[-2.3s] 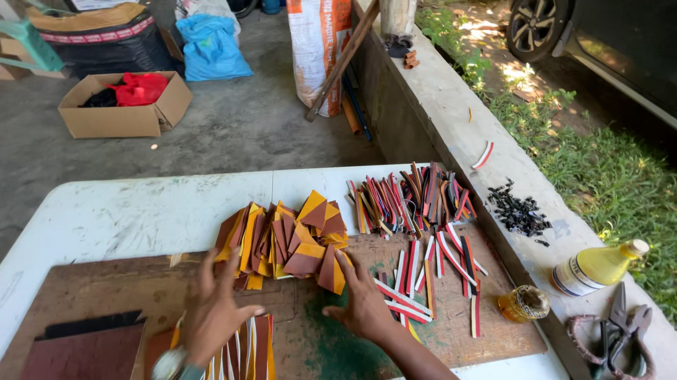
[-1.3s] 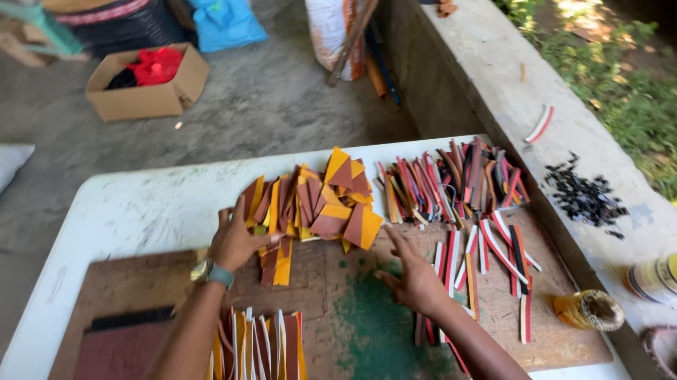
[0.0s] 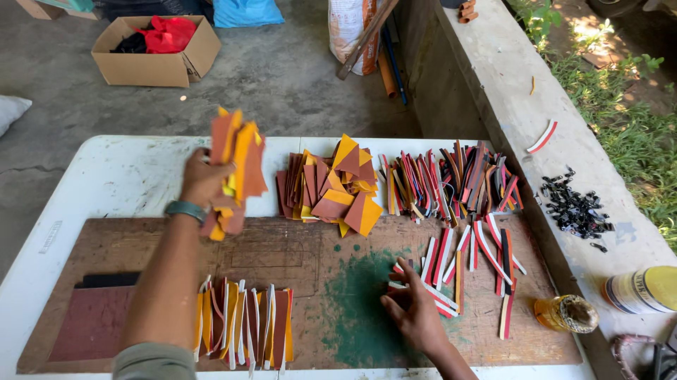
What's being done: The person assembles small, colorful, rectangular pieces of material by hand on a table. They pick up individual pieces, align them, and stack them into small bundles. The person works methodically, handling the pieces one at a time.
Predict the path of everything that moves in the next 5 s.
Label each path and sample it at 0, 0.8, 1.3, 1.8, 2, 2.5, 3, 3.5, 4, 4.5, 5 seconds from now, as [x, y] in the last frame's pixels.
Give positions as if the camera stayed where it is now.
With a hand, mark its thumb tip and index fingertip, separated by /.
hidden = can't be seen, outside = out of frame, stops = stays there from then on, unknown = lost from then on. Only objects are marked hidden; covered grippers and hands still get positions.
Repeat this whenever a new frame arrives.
bunch of brown and yellow pieces: [233, 169] [357, 200] [333, 204] stops
tapered brown and orange piece: hidden hidden hidden hidden [377, 228] [376, 263] [376, 294] [381, 284] [375, 284] stops
red and white strip: hidden hidden hidden hidden hidden hidden [439, 280] [403, 286] stops
left hand: [234, 165]/[221, 156] [358, 188]/[343, 168] [381, 220]/[374, 207] [384, 202]/[380, 181] [380, 206]/[367, 189] [366, 259]/[356, 243] [362, 295]/[358, 274] [378, 285]/[380, 263] stops
right hand: [383, 299]/[400, 256] [397, 298]/[424, 250] [450, 296]/[482, 263] [469, 305]/[496, 275] [461, 296]/[486, 267] [468, 275]/[483, 249] [443, 289]/[456, 256] [404, 295]/[424, 262] [398, 294]/[417, 262] stops

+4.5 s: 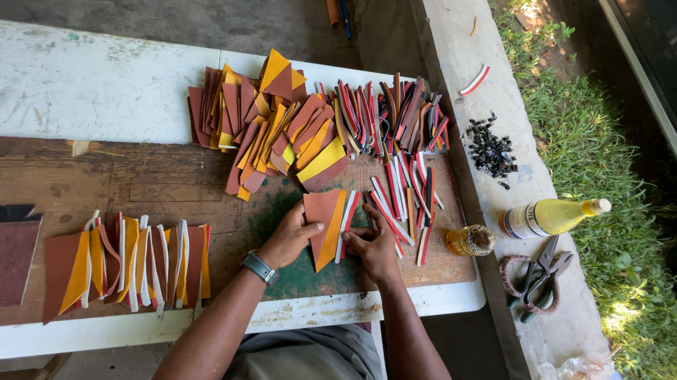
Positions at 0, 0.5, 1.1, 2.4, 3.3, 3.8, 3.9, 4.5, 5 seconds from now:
tapered brown and orange piece: [324, 224] [324, 223] [326, 234] [182, 156] [167, 164] stops
red and white strip: [346, 226] [347, 225] [347, 233] [193, 175] [186, 175] stops
brown and bright yellow piece: [323, 165] [323, 165] [323, 165] [323, 165] [344, 151] [343, 200] [339, 208] [327, 219] [324, 223]
left hand: [322, 225]/[325, 203] [326, 226]/[328, 203] [338, 237]/[344, 221] [188, 154]/[179, 143] [322, 170]/[322, 150] [340, 208]/[337, 187] [337, 215]/[336, 203] [329, 217]/[333, 200] [329, 220]/[332, 204]
right hand: [346, 234]/[365, 207] [346, 233]/[365, 207] [342, 245]/[353, 219] [336, 256]/[353, 210] [373, 243]/[388, 220] [353, 219]/[378, 193] [380, 215]/[404, 191] [374, 224]/[392, 194] [389, 215]/[400, 191]

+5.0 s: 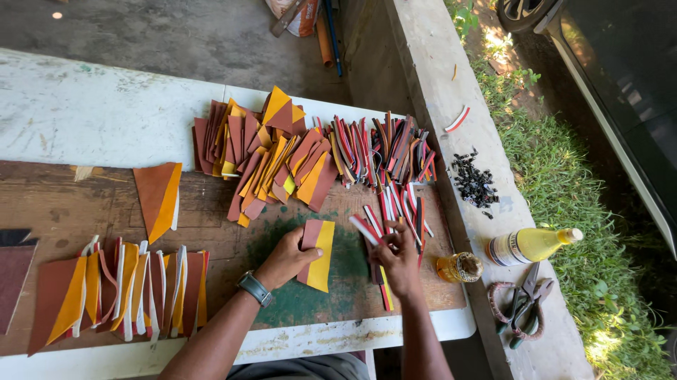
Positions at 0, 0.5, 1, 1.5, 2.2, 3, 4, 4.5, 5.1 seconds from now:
brown and bright yellow piece: [316, 254] [313, 252] [318, 251] [316, 248] [319, 244] [323, 248] [305, 243] stops
red and white strip: [368, 232] [366, 250] [336, 256] [358, 241] [350, 249] [337, 248] [340, 247] [330, 246] [326, 246]
left hand: [320, 251]/[323, 235] [317, 253]/[321, 232] [321, 251]/[324, 229] [319, 249]/[319, 231] [317, 239]/[319, 229] [325, 240]/[320, 228] [303, 249]/[303, 238] [314, 246]/[310, 230] [313, 248]/[307, 230]
right hand: [378, 245]/[387, 222] [376, 249]/[394, 209] [337, 246]/[354, 208] [367, 242]/[388, 214] [356, 255]/[370, 233] [341, 255]/[354, 234] [342, 254]/[355, 231] [332, 254]/[346, 231] [326, 253]/[341, 230]

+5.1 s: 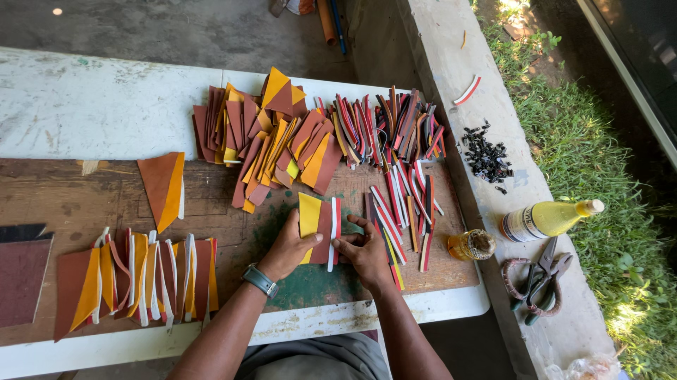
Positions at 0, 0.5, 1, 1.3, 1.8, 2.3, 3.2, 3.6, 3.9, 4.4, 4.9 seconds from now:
brown and bright yellow piece: [315, 229] [313, 225] [315, 228] [315, 227] [326, 248] [313, 257] [178, 173] [173, 184] stops
red and white strip: [334, 233] [330, 237] [332, 242] [332, 240] [344, 256] [332, 255] [197, 184] stops
rectangular brown and orange piece: hidden hidden hidden hidden hidden hidden hidden hidden [322, 176] [318, 230] [321, 239]
red and white strip: hidden hidden hidden hidden hidden hidden hidden hidden hidden [393, 224] [410, 227]
left hand: [321, 235]/[315, 218] [329, 235]/[317, 214] [330, 237]/[318, 215] [330, 238]/[318, 214] [332, 242]/[339, 226] [322, 247]/[327, 239] [192, 162]/[149, 138] [329, 165]/[320, 148] [324, 165]/[318, 158] [308, 222]/[311, 223] [315, 235]/[315, 229]
right hand: [335, 241]/[349, 217] [332, 244]/[346, 220] [334, 224]/[346, 201] [335, 224]/[345, 203] [341, 241]/[345, 215] [334, 250]/[353, 220] [349, 262]/[357, 238] [355, 269]/[359, 249] [358, 269]/[364, 250] [397, 249]/[413, 224] [402, 236]/[413, 214]

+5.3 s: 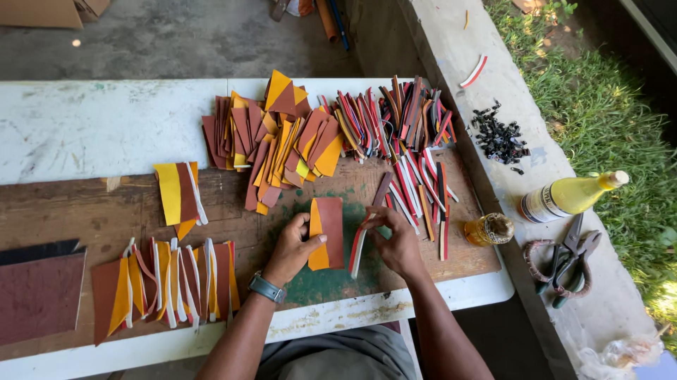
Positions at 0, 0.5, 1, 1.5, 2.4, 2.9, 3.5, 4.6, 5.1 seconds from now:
rectangular brown and orange piece: [326, 233] [327, 247] [319, 245] [321, 248] [333, 250] [332, 251] [315, 254] [315, 253] [323, 249]
red and white strip: [359, 247] [352, 233] [351, 246] [363, 242] [350, 251] [350, 251] [365, 237] [346, 251] [344, 249]
left hand: [324, 237]/[322, 223] [326, 253]/[314, 216] [316, 252]/[313, 232] [305, 240]/[310, 228] [329, 257]/[326, 234] [333, 262]/[325, 234] [311, 263]/[304, 243] [309, 264]/[306, 240] [322, 264]/[314, 236]
right hand: [369, 234]/[367, 209] [357, 248]/[365, 220] [361, 251]/[341, 224] [368, 239]/[377, 211] [352, 252]/[363, 223] [351, 249]/[359, 202] [385, 262]/[399, 244] [346, 261]/[358, 225] [346, 269]/[355, 222]

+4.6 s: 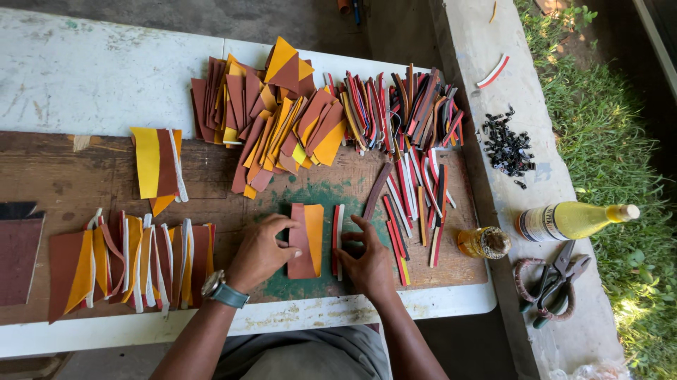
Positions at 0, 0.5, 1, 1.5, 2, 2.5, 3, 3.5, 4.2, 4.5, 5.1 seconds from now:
rectangular brown and orange piece: [306, 241] [315, 238] [314, 238] [316, 241] [314, 234] [314, 236] [315, 239] [315, 239] [318, 238] [320, 236] [315, 242]
left hand: [298, 251]/[298, 225] [311, 253]/[307, 221] [311, 252]/[307, 220] [322, 274]/[316, 221] [328, 275]/[330, 242] [328, 279]/[327, 245] [305, 213]/[309, 182] [275, 204]/[281, 189] [319, 228]/[317, 216] [329, 235]/[322, 214] [321, 233]/[324, 219]
right hand: [336, 253]/[355, 217] [336, 261]/[353, 213] [336, 263]/[353, 214] [326, 272]/[346, 215] [339, 266]/[353, 212] [337, 270]/[349, 218] [338, 264]/[353, 211] [336, 264]/[353, 210] [337, 264]/[355, 211] [331, 260]/[356, 213] [332, 253]/[354, 220]

